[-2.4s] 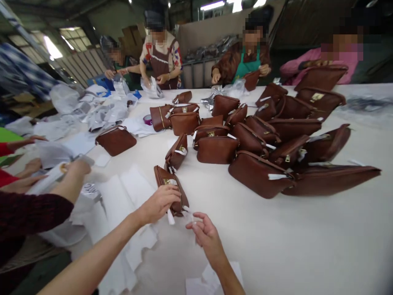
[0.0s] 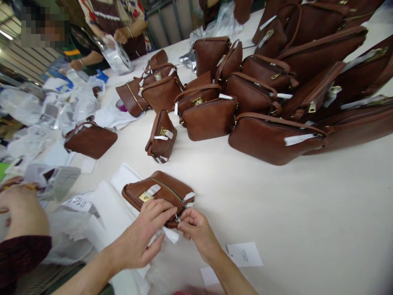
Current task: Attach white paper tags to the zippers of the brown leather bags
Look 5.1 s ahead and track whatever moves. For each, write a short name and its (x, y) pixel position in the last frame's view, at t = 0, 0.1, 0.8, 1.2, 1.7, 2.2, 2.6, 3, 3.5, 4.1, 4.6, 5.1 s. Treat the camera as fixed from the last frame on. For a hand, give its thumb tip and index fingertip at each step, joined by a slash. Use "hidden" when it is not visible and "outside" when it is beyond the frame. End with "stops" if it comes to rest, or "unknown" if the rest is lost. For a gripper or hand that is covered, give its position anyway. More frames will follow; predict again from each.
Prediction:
brown leather bag with gold clasp: (158, 197) (158, 196) (156, 194) (156, 191) (153, 189) (152, 192) stops
small white tag with string: (178, 218) (178, 217) (185, 209) (178, 218) (181, 212) (183, 205) (185, 203) (190, 207) (188, 203) stops
left hand: (163, 231)/(180, 214) (164, 228)/(180, 213) (179, 237)/(179, 221) (180, 240)/(178, 218) (182, 235)/(180, 214) (174, 207)/(181, 206) (182, 203)/(182, 214) (183, 204)/(183, 215) (182, 207)/(183, 217) (181, 207)/(180, 217) (181, 207)/(182, 216) (182, 203)/(181, 215)
right hand: (176, 224)/(182, 223) (176, 224)/(182, 223) (185, 211)/(183, 210) (179, 218)/(176, 220) (179, 214)/(178, 215) (184, 205)/(185, 208) (188, 202)/(187, 200) (195, 201)/(195, 205) (190, 201)/(192, 204) (189, 202)/(191, 206) (189, 200)/(191, 203) (186, 201)/(189, 205)

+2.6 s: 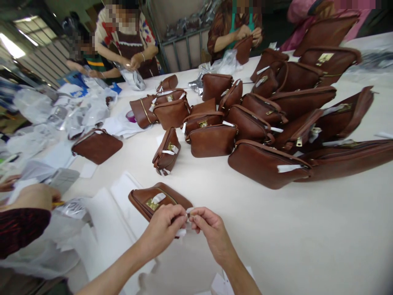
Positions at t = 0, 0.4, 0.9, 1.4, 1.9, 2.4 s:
right hand: (192, 215)/(189, 214) (198, 215)/(197, 219) (194, 215)/(193, 218) (192, 215)/(192, 220) (193, 214)/(193, 217) (190, 215)/(190, 219)

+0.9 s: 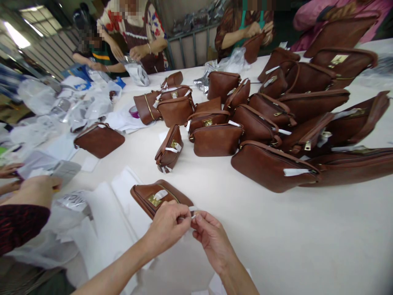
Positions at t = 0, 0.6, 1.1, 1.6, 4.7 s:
brown leather bag with gold clasp: (161, 201) (161, 200) (160, 200) (161, 200) (129, 110)
brown leather bag with gold clasp: (100, 140) (100, 140) (100, 140) (100, 140) (89, 139)
left hand: (187, 219)/(186, 229) (185, 219)/(184, 228) (185, 219)/(185, 228) (186, 215)/(184, 227) (88, 163)/(86, 163)
right hand: (196, 214)/(195, 218) (195, 215)/(194, 220) (195, 213)/(195, 216) (192, 214)/(192, 218) (102, 137)/(102, 134)

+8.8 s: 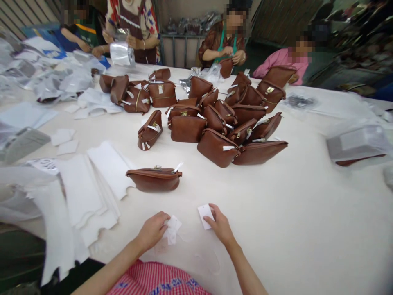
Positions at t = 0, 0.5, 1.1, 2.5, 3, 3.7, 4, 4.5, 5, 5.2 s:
white paper tag: (206, 216) (207, 215) (208, 215) (211, 219) (211, 218) (210, 220) (211, 217) (200, 199) (188, 177) (185, 176)
left hand: (164, 225)/(170, 222) (168, 228)/(174, 228) (205, 213)/(202, 205) (204, 220)/(209, 215) (205, 221)/(212, 214) (208, 223)/(211, 229) (207, 216)/(210, 223) (202, 195)/(205, 202) (184, 176)/(188, 163) (178, 177)/(188, 164)
right hand: (208, 215)/(207, 211) (213, 261)/(210, 261) (221, 255)/(217, 261) (216, 224)/(213, 228) (215, 223)/(212, 227) (214, 223)/(212, 228) (216, 220)/(213, 218) (199, 199)/(197, 203) (192, 177)/(189, 181) (189, 177)/(188, 179)

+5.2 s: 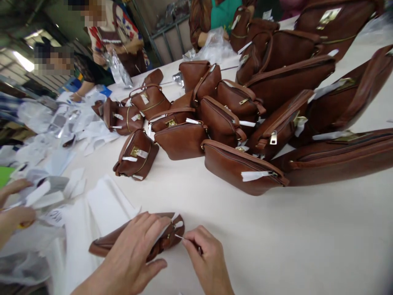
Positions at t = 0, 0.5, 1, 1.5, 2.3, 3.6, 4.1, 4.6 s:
brown leather bag with gold clasp: (139, 236) (136, 238) (136, 239) (136, 241) (137, 249) hidden (137, 259) (148, 277)
white paper tag: (179, 237) (175, 238) (173, 239) (169, 241) (168, 244) hidden hidden (155, 286)
left hand: (159, 253)/(172, 227) (158, 246)/(169, 246) (162, 245)/(170, 248) (168, 263)/(165, 249) (166, 234)/(169, 250) unknown
right hand: (186, 240)/(182, 248) (182, 240)/(179, 247) (180, 241)/(176, 248) (171, 253)/(172, 249) (166, 259)/(170, 252) unknown

